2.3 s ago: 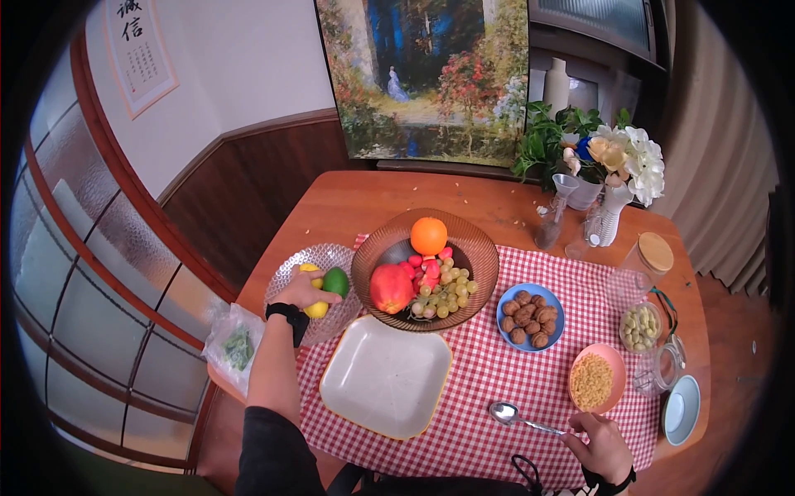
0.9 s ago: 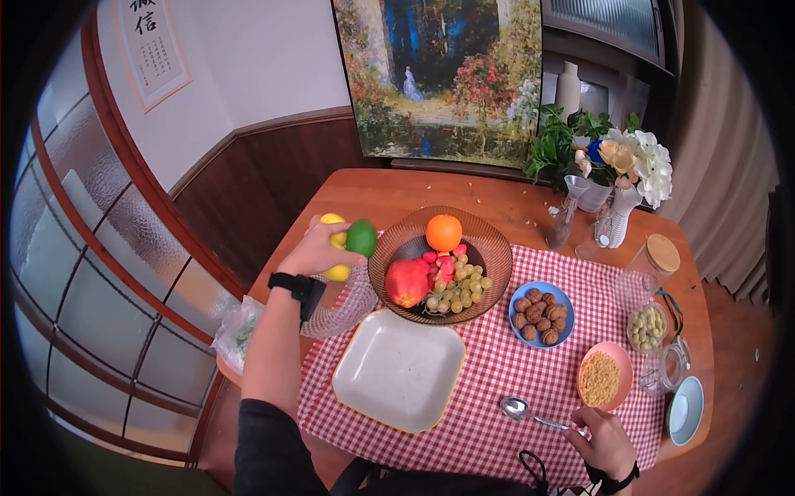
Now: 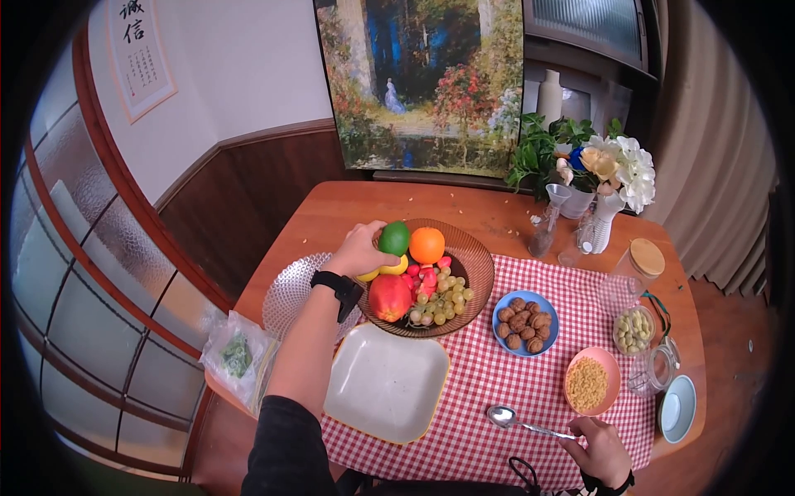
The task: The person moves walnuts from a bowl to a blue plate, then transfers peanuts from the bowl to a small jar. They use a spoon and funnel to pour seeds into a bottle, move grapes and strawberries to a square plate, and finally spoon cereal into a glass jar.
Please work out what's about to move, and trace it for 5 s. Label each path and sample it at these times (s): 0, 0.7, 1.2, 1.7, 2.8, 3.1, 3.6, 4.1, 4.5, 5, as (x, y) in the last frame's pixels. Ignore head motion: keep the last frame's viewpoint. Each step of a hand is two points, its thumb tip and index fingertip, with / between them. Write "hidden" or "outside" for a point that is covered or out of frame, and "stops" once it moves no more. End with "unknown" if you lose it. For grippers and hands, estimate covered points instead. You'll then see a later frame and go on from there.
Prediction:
clear zip bag with green seal: (237, 355) (237, 355) (228, 352) (219, 347) (485, 333) (491, 272) (464, 241) (452, 231) (440, 237) (445, 217)
small green pods: (237, 355) (237, 355) (229, 351) (223, 349) (509, 366) (530, 301) (488, 267) (461, 271) (448, 313) (448, 313)
left hand: (396, 263)/(387, 229) (373, 249)/(353, 227) (252, 363)/(229, 342) (238, 378)/(235, 373) (404, 290)/(418, 284) (436, 270)/(442, 263) (428, 270)/(429, 263) (439, 271)/(441, 257) (457, 283)/(449, 252) (450, 263)/(443, 243)
right hand: (562, 443)/(574, 432) (563, 445)/(574, 433) (548, 432)/(552, 415) (523, 435)/(531, 420) (547, 340)/(531, 323) (559, 258)/(549, 261) (516, 201)/(519, 207) (485, 188)/(492, 187) (449, 196)/(457, 189) (470, 173)/(481, 175)

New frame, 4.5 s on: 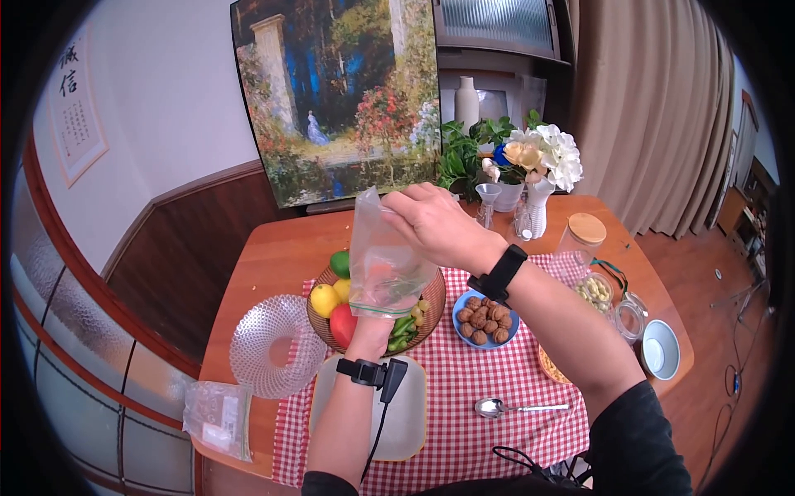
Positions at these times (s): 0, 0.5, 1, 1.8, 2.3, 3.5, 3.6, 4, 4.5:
clear zip bag with green seal: (388, 257) (388, 236) (361, 242) (235, 384) (241, 392) stops
round blue plate: (484, 320) (484, 320) (484, 320) (484, 320) (485, 318) (441, 336) (426, 338) (384, 365) (361, 388)
brown walnuts: (484, 321) (484, 321) (484, 321) (484, 321) (484, 321) (433, 339) (420, 340) (382, 366) (360, 389)
left hand: (412, 296)/(397, 269) (401, 279)/(390, 261) (340, 316)/(320, 282) (247, 441)/(244, 439) (316, 436)/(311, 429) (417, 371)/(424, 352) (404, 374)/(413, 357) (366, 401)/(371, 383) (343, 426)/(345, 406)
right hand: (389, 216)/(395, 208) (406, 192)/(416, 191) (478, 214)/(477, 214) (522, 328)/(527, 321) (521, 314)/(522, 315) (485, 318)/(479, 325) (471, 322)/(466, 328) (419, 362)/(413, 332) (408, 315)/(412, 298)

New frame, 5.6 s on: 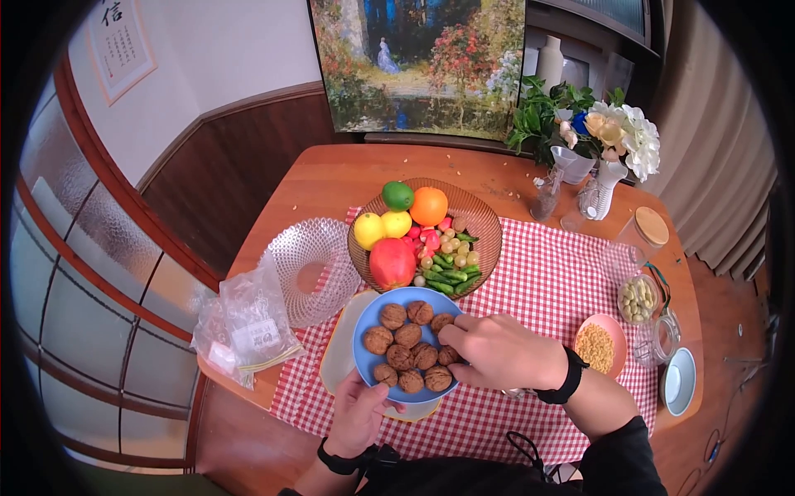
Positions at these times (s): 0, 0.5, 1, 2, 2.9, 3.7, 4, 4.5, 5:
round blue plate: (409, 345) (399, 344) (402, 339) (400, 374) (380, 402) (371, 388) (375, 390) (378, 384) (374, 382)
brown walnuts: (409, 347) (395, 345) (401, 341) (402, 374) (380, 401) (372, 389) (374, 393) (368, 391) (362, 390)
left hand: (381, 384)/(387, 360) (367, 382)/(375, 360) (373, 381)/(381, 355) (371, 419)/(378, 394) (357, 438)/(361, 410) (353, 425)/(353, 393) (356, 427)/(358, 395) (355, 423)/(357, 390) (353, 422)/(354, 389)
right hand: (457, 366)/(452, 340) (464, 258)/(473, 245) (441, 373)/(441, 339) (451, 353)/(452, 337) (431, 371)/(430, 354) (397, 407)/(374, 372) (403, 401)/(381, 358) (422, 337)/(420, 296) (423, 301)/(429, 269)

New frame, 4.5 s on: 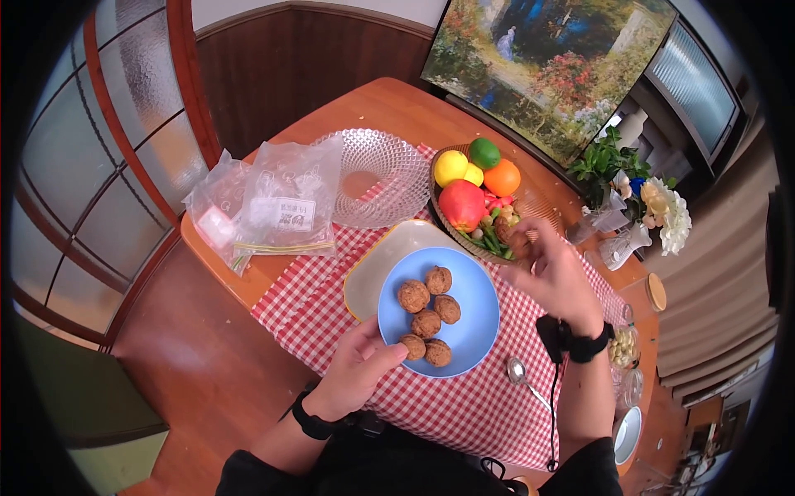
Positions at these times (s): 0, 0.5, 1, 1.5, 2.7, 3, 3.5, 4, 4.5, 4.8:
round blue plate: (439, 311) (438, 309) (441, 313) (442, 314) (449, 316) (443, 314) (445, 314) (452, 319) (447, 320) (456, 323)
brown walnuts: (427, 315) (426, 315) (422, 316) (419, 321) (434, 330) (516, 222) stops
left hand: (403, 349)/(411, 311) (400, 347)/(408, 309) (409, 348)/(415, 313) (411, 347)/(418, 312) (418, 352)/(423, 315) (414, 349)/(418, 311) (417, 351)/(421, 314) (426, 358)/(429, 319) (418, 357)/(425, 323) (438, 354)/(441, 325)
right hand: (511, 275)/(522, 237) (513, 245)/(524, 221) (441, 350)/(437, 314) (524, 245)/(529, 218) (446, 364)/(428, 341) (518, 264)/(512, 238) (496, 330)/(491, 296) (457, 357)/(440, 327) (546, 226)/(554, 195) (571, 350)/(576, 317)

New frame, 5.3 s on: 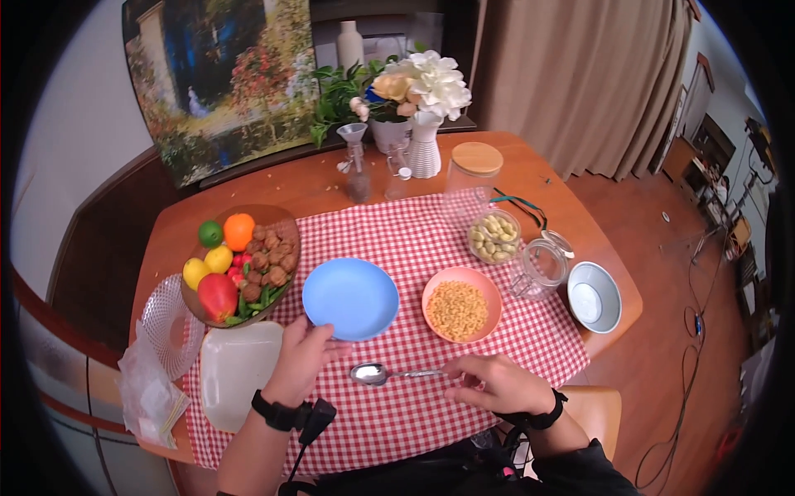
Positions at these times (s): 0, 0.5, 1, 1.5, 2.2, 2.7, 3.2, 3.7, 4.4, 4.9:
round blue plate: (350, 299) (360, 280) stops
pink bowl of cereal: (461, 305) (461, 305) (462, 303) (455, 311) (446, 312) (440, 313) (450, 314) (469, 325) stops
long metal spoon: (397, 373) (397, 373) (420, 375) (454, 369) (512, 301) (493, 316) (501, 310) (535, 295) (580, 260) (530, 309)
left hand: (329, 324)/(337, 317) (381, 322)/(361, 304) (435, 303)/(424, 305) (424, 314)/(420, 315) (414, 322)/(414, 313) (409, 321)/(409, 317) (418, 323)/(418, 319) (439, 332)/(438, 329) (441, 332)/(440, 326) (442, 334)/(442, 323)
right hand: (453, 396)/(451, 375) (500, 343)/(506, 334) (471, 373)/(467, 360) (511, 370)/(510, 368) (562, 318)/(554, 326) (540, 313)/(532, 326) (558, 310)/(549, 323) (591, 302)/(583, 315) (623, 284)/(614, 292) (579, 325)/(571, 333)

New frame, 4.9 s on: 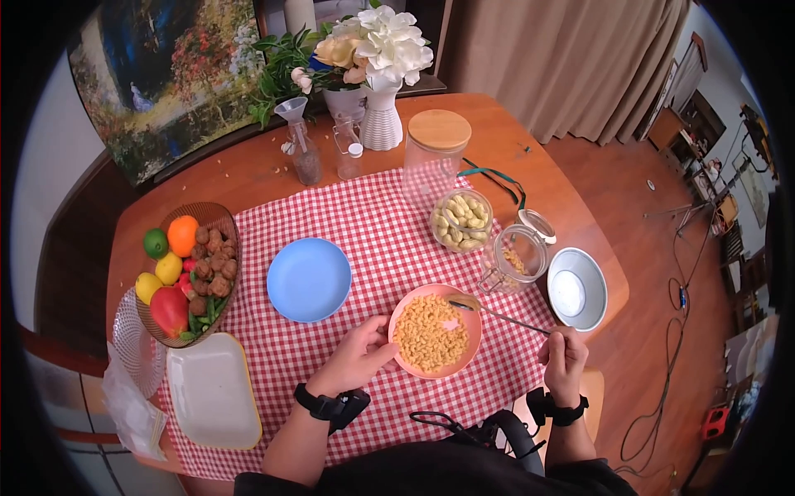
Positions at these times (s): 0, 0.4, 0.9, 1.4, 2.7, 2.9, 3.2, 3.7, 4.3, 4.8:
long metal spoon: (501, 315) (482, 335) (489, 328) (551, 281) (482, 344) (483, 343) (494, 332) (567, 275) (529, 316) (504, 350)
right hand: (558, 333)/(548, 341) (531, 336)/(522, 350) (550, 325)/(540, 339) (602, 303)/(594, 314) (532, 348)/(522, 364) (534, 342)/(522, 357) (554, 336)/(544, 349) (617, 300)/(606, 311) (601, 337)/(588, 344) (555, 351)/(553, 364)

